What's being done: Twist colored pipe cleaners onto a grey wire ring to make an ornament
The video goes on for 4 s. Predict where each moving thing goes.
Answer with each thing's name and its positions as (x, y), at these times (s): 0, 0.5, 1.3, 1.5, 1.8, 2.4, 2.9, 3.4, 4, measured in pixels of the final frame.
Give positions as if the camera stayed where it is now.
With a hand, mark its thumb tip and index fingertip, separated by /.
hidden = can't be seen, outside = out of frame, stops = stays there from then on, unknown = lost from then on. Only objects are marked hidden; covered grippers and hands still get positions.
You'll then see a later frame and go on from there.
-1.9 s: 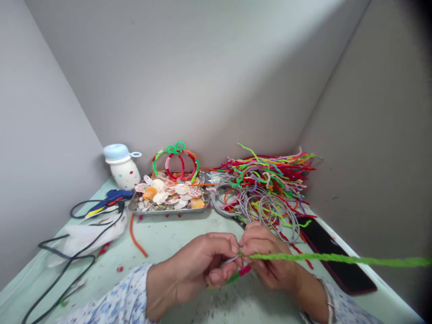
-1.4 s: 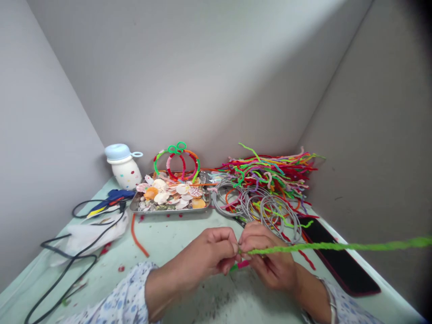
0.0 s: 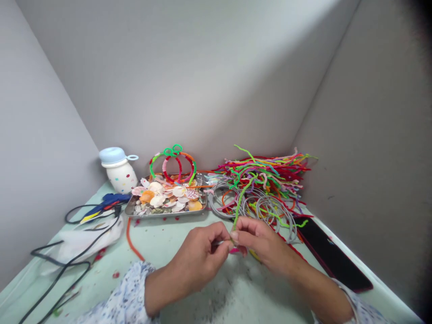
long lime green pipe cleaner: (242, 194) (241, 197) (238, 193) (239, 193) (239, 193) (241, 198) (242, 203) (245, 206) (248, 209)
left hand: (230, 244)/(229, 254) (233, 239)/(231, 247) (229, 229)/(225, 237) (231, 232)/(228, 238) (231, 233)/(229, 239) (235, 239)/(234, 248) (233, 239)/(234, 247) (230, 236)/(232, 240) (231, 234)/(234, 240)
right hand: (231, 234)/(239, 243) (232, 230)/(241, 241) (235, 227)/(231, 226) (236, 229)/(231, 226) (238, 233)/(232, 231) (240, 238)/(235, 238) (238, 238)/(238, 242) (238, 237)/(239, 243) (234, 236)/(235, 237)

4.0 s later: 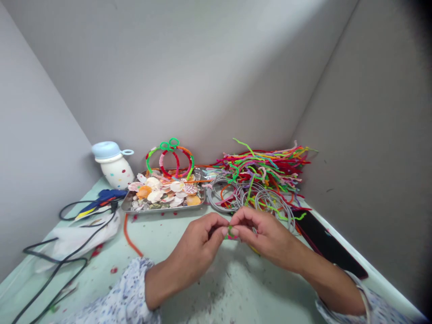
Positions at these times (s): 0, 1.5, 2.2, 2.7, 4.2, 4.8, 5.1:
wire ring wrapped in multicolored pipe cleaners: (231, 236) (234, 241) (232, 237) (234, 231) (234, 249) (231, 252) (231, 253)
long lime green pipe cleaner: (247, 202) (241, 260) (241, 254) (232, 241) (227, 268) (229, 268) (232, 268)
left hand: (229, 229)/(233, 234) (234, 238)/(230, 248) (228, 232)/(231, 233) (221, 220)/(221, 215) (223, 223)/(229, 220) (221, 223)/(226, 222) (222, 224)/(226, 226)
right hand: (233, 230)/(234, 231) (236, 237)/(236, 239) (232, 226)/(229, 228) (234, 225)/(231, 215) (232, 220)/(228, 216) (229, 222)/(226, 222) (230, 226)/(227, 227)

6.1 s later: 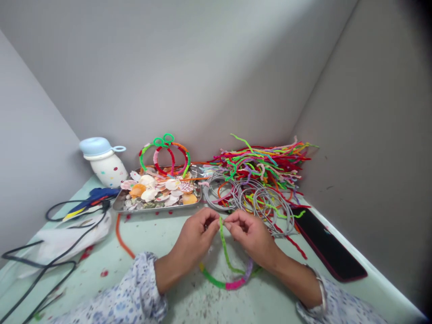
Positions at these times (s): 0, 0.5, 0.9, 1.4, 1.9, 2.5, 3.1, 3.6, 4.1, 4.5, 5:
long lime green pipe cleaner: (233, 268) (234, 265) (235, 262) (236, 260) (252, 236) (256, 218) (275, 197) (262, 174) (247, 180) (260, 180) (264, 183)
left hand: (220, 221)/(221, 226) (223, 223)/(219, 229) (221, 224)/(216, 230) (221, 225)/(214, 231) (225, 224)/(216, 234) (222, 219)/(216, 229) (222, 219)/(216, 228) (222, 225)/(216, 233) (221, 231)/(215, 236) (223, 223)/(215, 227) (219, 225)/(224, 225)
right hand: (226, 225)/(225, 228) (227, 229)/(225, 231) (227, 230)/(224, 232) (228, 231)/(226, 235) (234, 211)/(226, 228) (232, 212)/(226, 217) (223, 225)/(225, 233) (225, 229)/(225, 236) (226, 230)/(225, 236) (227, 228)/(229, 235) (228, 223)/(230, 230)

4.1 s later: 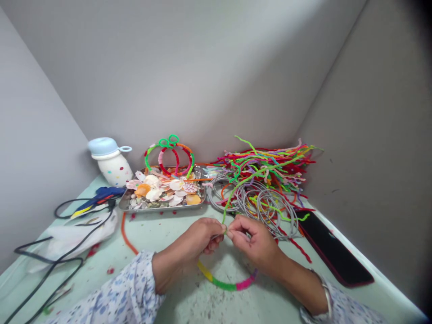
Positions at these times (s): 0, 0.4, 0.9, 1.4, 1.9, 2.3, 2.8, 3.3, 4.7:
wire ring wrapped in multicolored pipe cleaners: (227, 260) (228, 257) (231, 254) (232, 253) (231, 253) (231, 252) (231, 253) stops
long lime green pipe cleaner: (252, 182) (266, 182) (269, 185) (270, 186) (257, 186) (257, 189) (248, 202) (235, 240) (243, 261)
left hand: (226, 231)/(220, 236) (228, 223)/(220, 228) (224, 226)/(229, 226) (224, 227)/(232, 225) (224, 226)/(230, 230) (223, 225)/(230, 226) (222, 225)/(227, 230) (231, 228)/(228, 232) (232, 226)/(220, 240)

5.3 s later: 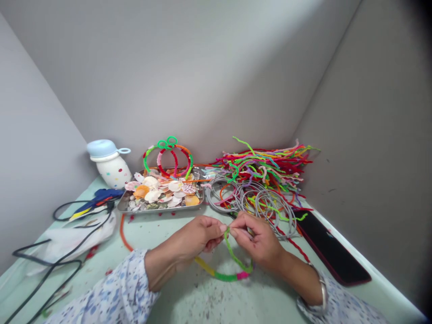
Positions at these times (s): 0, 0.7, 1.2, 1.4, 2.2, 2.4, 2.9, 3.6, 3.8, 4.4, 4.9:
wire ring wrapped in multicolored pipe cleaners: (225, 254) (229, 250) (224, 232) (223, 228) (224, 229) (224, 233) (231, 248) stops
long lime green pipe cleaner: (243, 266) (240, 260) (232, 243) (229, 237) (231, 241) (232, 242) (240, 262) (241, 261) (242, 261) (240, 263) (226, 273)
left hand: (231, 228)/(219, 241) (226, 230)/(229, 227) (220, 211)/(218, 217) (219, 209)/(219, 216) (212, 209)/(212, 209) (213, 210)/(213, 210) (222, 225)/(226, 224) (223, 228)/(225, 228) (222, 227)/(224, 228) (226, 231)/(226, 221) (225, 237)/(228, 217)
right hand: (233, 230)/(231, 234) (232, 221)/(230, 224) (246, 203)/(230, 204) (241, 205)/(230, 203) (242, 209)/(233, 208) (243, 207)/(232, 209) (234, 222)/(229, 219) (229, 225)/(225, 225) (230, 225)/(226, 226) (229, 221)/(226, 224) (231, 216)/(229, 220)

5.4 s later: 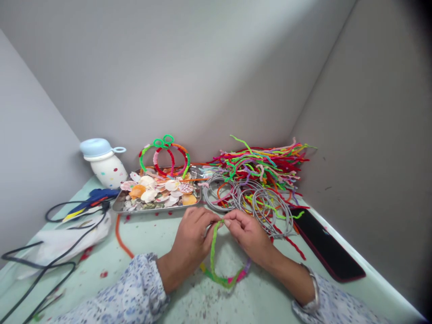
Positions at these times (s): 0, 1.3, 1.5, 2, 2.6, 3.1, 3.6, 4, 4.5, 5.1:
wire ring wrapped in multicolored pipe cleaners: (226, 252) (223, 253) (223, 254) (221, 255) (222, 256) (221, 259) (221, 258) (225, 255) stops
long lime green pipe cleaner: (216, 277) (204, 189) (202, 226) (201, 218) (198, 182) (204, 186) (207, 182) (211, 178) (214, 176) (211, 189)
left hand: (219, 223)/(222, 223) (221, 220)/(216, 230) (221, 220)/(216, 229) (222, 221)/(216, 233) (222, 222)/(216, 232) (222, 229)/(218, 237) (221, 213)/(219, 232) (218, 223)/(220, 226) (219, 226)/(226, 224) (219, 227)/(224, 230)
right hand: (224, 221)/(223, 225) (224, 225)/(223, 229) (224, 226)/(224, 230) (224, 227)/(224, 231) (226, 226)/(225, 233) (227, 231)/(227, 236) (225, 228)/(225, 232) (227, 223)/(227, 227) stops

